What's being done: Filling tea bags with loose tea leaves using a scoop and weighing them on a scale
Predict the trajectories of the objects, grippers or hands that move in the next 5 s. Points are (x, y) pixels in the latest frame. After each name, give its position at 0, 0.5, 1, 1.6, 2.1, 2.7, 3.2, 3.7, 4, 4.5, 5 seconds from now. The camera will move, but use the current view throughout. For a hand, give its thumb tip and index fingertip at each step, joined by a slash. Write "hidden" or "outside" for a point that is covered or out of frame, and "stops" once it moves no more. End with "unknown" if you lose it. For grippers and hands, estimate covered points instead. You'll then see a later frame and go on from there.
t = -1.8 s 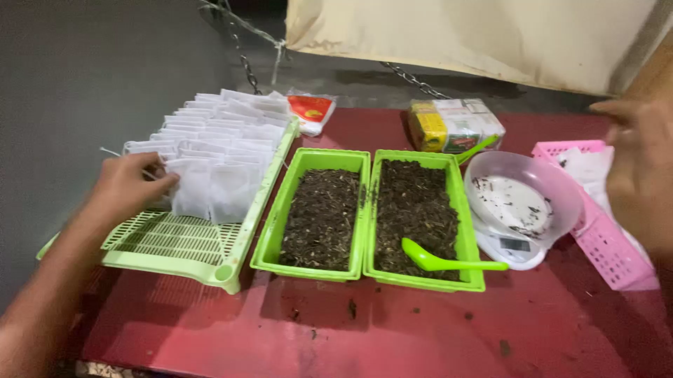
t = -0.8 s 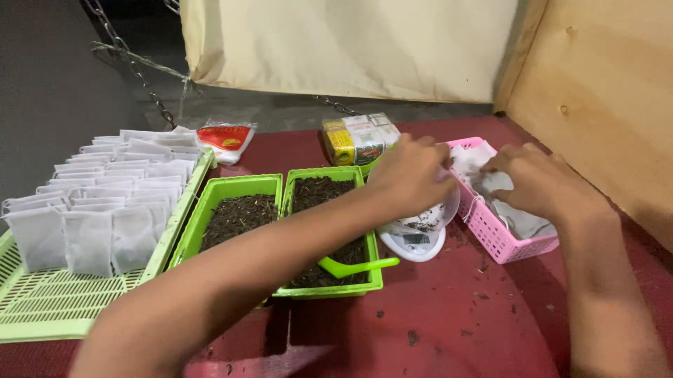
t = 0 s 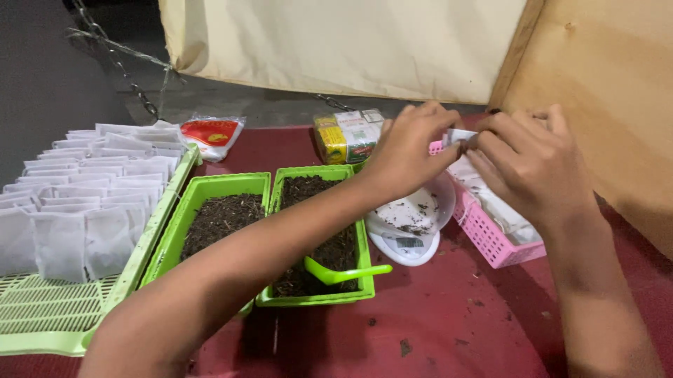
white drawstring tea bag: (460, 150) (303, 213) (282, 229) (295, 230) (281, 245) (276, 232) (272, 227) (275, 227) stops
left hand: (460, 145)/(457, 139) (314, 221)/(322, 195) (307, 228)/(297, 224) (307, 233)/(311, 221) (318, 292)/(328, 206) (312, 247)/(329, 211) (305, 239)/(323, 204) (306, 240)/(324, 202) (306, 243)/(324, 204) stops
right hand: (469, 137)/(484, 149) (356, 216)/(356, 208) (335, 235)/(321, 235) (352, 222)/(340, 220) (339, 253)/(323, 254) (367, 212)/(365, 228) (351, 228)/(344, 235) (342, 242)/(332, 250) (340, 250)/(332, 258) (343, 263)/(336, 258) (344, 267)/(349, 261)

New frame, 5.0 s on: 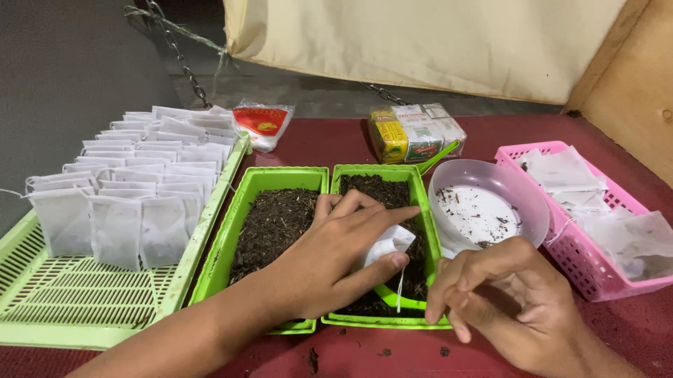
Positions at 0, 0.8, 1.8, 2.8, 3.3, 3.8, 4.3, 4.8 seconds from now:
right hand: (457, 297)/(467, 291) (447, 298)/(439, 290) (445, 308)/(452, 298) (438, 334)/(443, 344) (429, 364)/(432, 356) (484, 329)/(475, 353) (444, 324)/(437, 321) (418, 335)/(416, 317)

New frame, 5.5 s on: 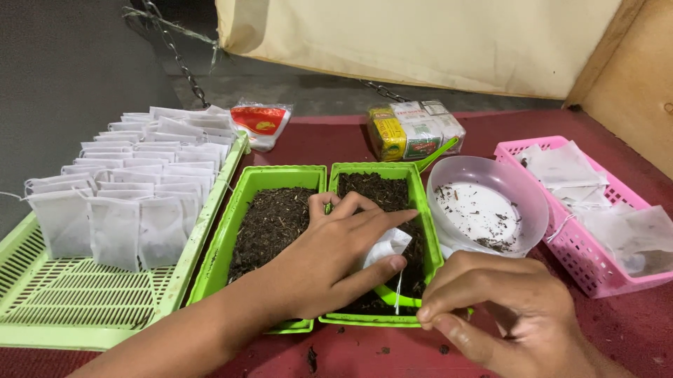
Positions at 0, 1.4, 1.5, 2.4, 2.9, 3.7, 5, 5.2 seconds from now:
white drawstring tea bag: (385, 247) (366, 241) (372, 257) (368, 260) (386, 260) (381, 272) (362, 228) (362, 227)
green plastic scoop: (405, 301) hidden hidden hidden hidden hidden (399, 280) (411, 253)
left hand: (402, 264)/(418, 214) (376, 247)/(394, 203) (389, 271)/(405, 213) (387, 285)/(417, 229) (383, 301)/(399, 207) (394, 306)/(408, 217) (363, 249)/(366, 182) (361, 247)/(366, 182)
right hand: (430, 316)/(423, 316) (432, 256)/(416, 260) (423, 261)/(400, 260) (403, 288)/(383, 273) (416, 264)/(404, 258) (412, 276)/(400, 277) (435, 280)/(424, 267) (445, 267)/(423, 258)

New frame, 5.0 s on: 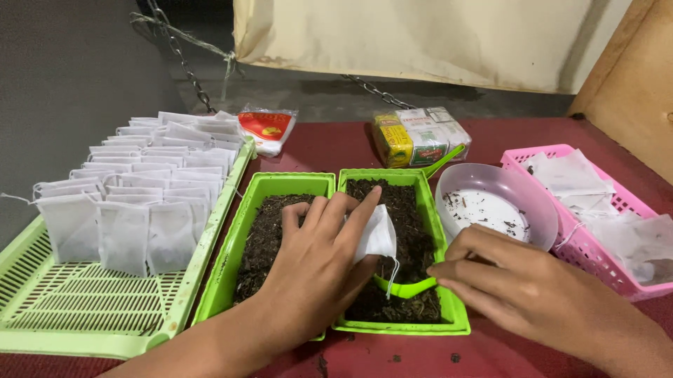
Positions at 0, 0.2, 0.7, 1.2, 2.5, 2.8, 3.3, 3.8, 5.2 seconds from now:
green plastic scoop: (410, 288) (422, 261) (429, 247) (417, 227) (422, 245) (429, 232) (428, 223) (427, 223) (436, 226)
left hand: (374, 257)/(378, 190) (372, 255)/(377, 189) (375, 259)/(379, 188) (376, 262)/(368, 192) (372, 265)/(369, 204) (371, 263)/(367, 202) (371, 263)/(366, 205) stops
right hand: (446, 288)/(435, 275) (456, 275)/(434, 265) (463, 266)/(442, 249) (454, 254)/(434, 236) (448, 243)/(441, 235) (458, 225)/(451, 222) (463, 224)/(451, 219) (460, 223)/(450, 224) (479, 212)/(467, 213)

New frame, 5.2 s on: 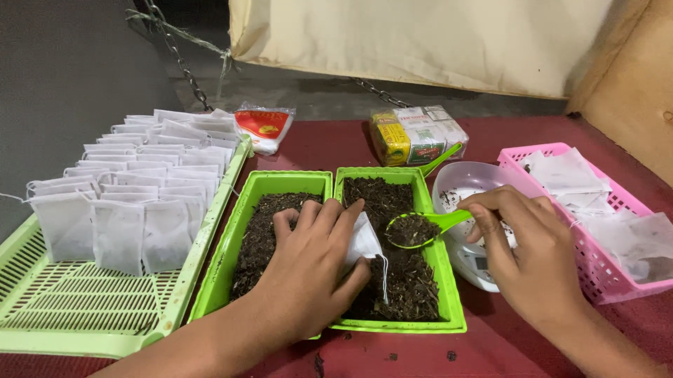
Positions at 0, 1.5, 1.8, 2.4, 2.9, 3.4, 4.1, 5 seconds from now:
white drawstring tea bag: (362, 240) (366, 248) (371, 256) (375, 260) (366, 236) (367, 272) (392, 255) (462, 197)
green plastic scoop: (433, 224) (428, 236) (417, 246) (402, 261) (440, 216) (428, 239) (455, 252) (436, 246)
left hand: (367, 262)/(362, 206) (376, 270)/(376, 209) (382, 280)/(384, 215) (383, 282)/(394, 227) (370, 253)/(379, 211) (361, 262)/(403, 213) (395, 287)/(400, 245) (462, 191)/(452, 195)
right hand: (476, 209)/(464, 211) (480, 213)/(461, 216) (459, 228)/(442, 227) (430, 283)/(428, 269) (459, 246)/(496, 277) (440, 244)/(452, 225) (434, 251)/(439, 258) (505, 197)/(536, 180)

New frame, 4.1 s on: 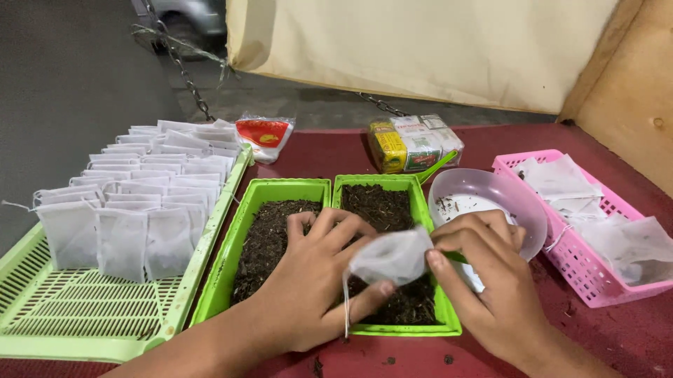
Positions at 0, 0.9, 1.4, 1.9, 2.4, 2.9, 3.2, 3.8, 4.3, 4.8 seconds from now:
white drawstring tea bag: (389, 258) (456, 202) (482, 207) (483, 213) stops
green plastic scoop: (450, 255) (432, 249) (432, 249) (432, 249) (432, 249) (432, 249) (432, 249) (424, 250) (437, 255) (425, 270)
left hand: (392, 288)/(397, 248) (456, 196)/(447, 200) (466, 205)/(494, 179) (486, 303)/(488, 245) (461, 318)/(472, 262) (448, 322)/(452, 277) (454, 334)/(449, 288) (438, 304)/(450, 296) (425, 258)/(452, 251) (419, 259)/(463, 250)
right hand: (430, 255)/(435, 261) (498, 201)/(527, 185) (519, 216)/(506, 220) (561, 211)/(562, 190) (545, 236)/(532, 222) (541, 241)/(515, 234) (519, 253)/(494, 239) (516, 253)/(489, 250) (514, 252)/(485, 244) (511, 254)/(513, 265)

